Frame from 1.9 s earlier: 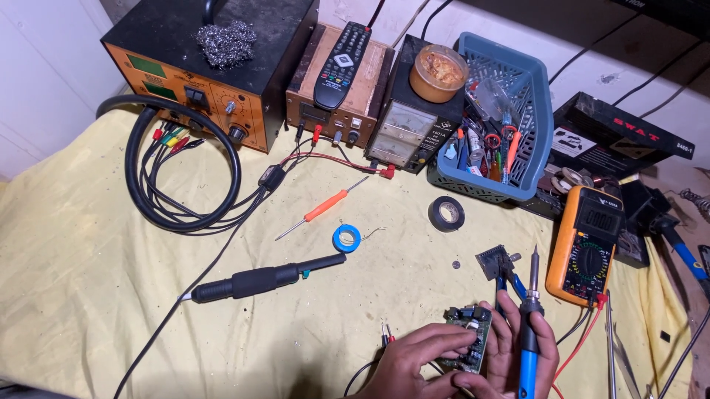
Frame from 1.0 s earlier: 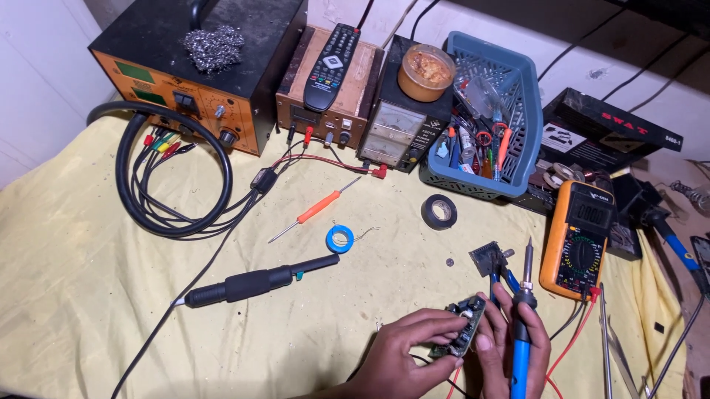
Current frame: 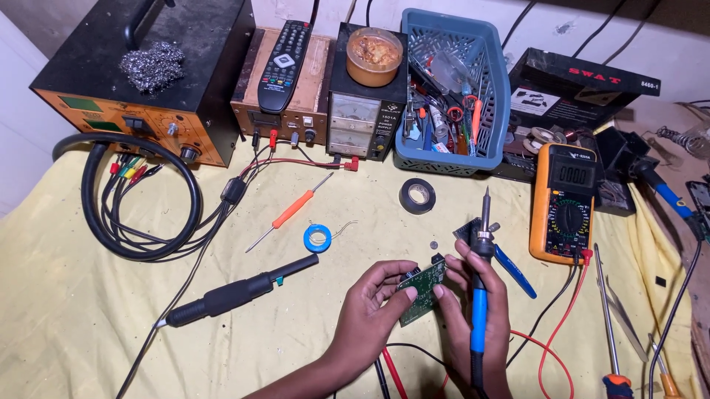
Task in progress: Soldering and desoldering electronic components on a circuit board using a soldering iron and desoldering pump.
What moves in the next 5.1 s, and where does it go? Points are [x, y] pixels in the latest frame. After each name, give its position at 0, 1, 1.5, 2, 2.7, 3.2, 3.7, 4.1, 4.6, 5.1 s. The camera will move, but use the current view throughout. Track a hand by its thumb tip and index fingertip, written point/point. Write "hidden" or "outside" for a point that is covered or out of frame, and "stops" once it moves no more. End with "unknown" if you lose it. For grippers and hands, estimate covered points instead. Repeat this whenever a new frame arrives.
green circuit board: [422, 292] [442, 325] [437, 330] [449, 332] [437, 336] [453, 329] [462, 327] [438, 292] [426, 293] [422, 295]
blue-handled soldering iron: [480, 279] [510, 319] [492, 341] [489, 344] [484, 348] [510, 333] [517, 322] [539, 335] [490, 335] [478, 333]
left hand: [415, 291]/[417, 268] [433, 341]/[447, 328] [436, 343]/[446, 338] [439, 357]/[449, 344] [447, 365]/[453, 345] [450, 353]/[462, 336] [448, 330]/[464, 322] [426, 290]/[425, 273] [415, 283]/[415, 266] [414, 282]/[414, 266]
right hand: [439, 293]/[467, 253] [464, 350]/[496, 330] [477, 372]/[469, 343] unknown

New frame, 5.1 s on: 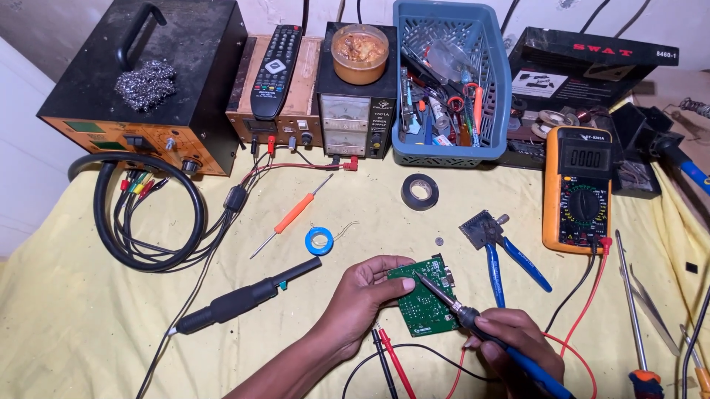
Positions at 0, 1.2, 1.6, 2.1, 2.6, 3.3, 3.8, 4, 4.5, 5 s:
green circuit board: [424, 296] [422, 295] [421, 294] [420, 293] [422, 295] [419, 293] [439, 353] [439, 358] stops
blue-handled soldering iron: [486, 332] [485, 330] [484, 329] [483, 329] [483, 329] [480, 327] [473, 265] [443, 263] [429, 266] [427, 267]
left hand: [415, 283]/[415, 266] [412, 281]/[416, 265] [411, 281]/[414, 265] [411, 280]/[415, 263] [412, 282]/[416, 265] [408, 279]/[413, 263] [422, 333]/[435, 313] [421, 345]/[438, 323] stops
right hand: [485, 343]/[474, 322] [483, 343]/[478, 316] [484, 348]/[474, 326] [481, 351]/[472, 327] [483, 348]/[478, 325] [477, 348]/[471, 326] [461, 261]/[455, 239] [428, 257]/[421, 239] [410, 262]/[404, 242] [405, 263]/[400, 244]

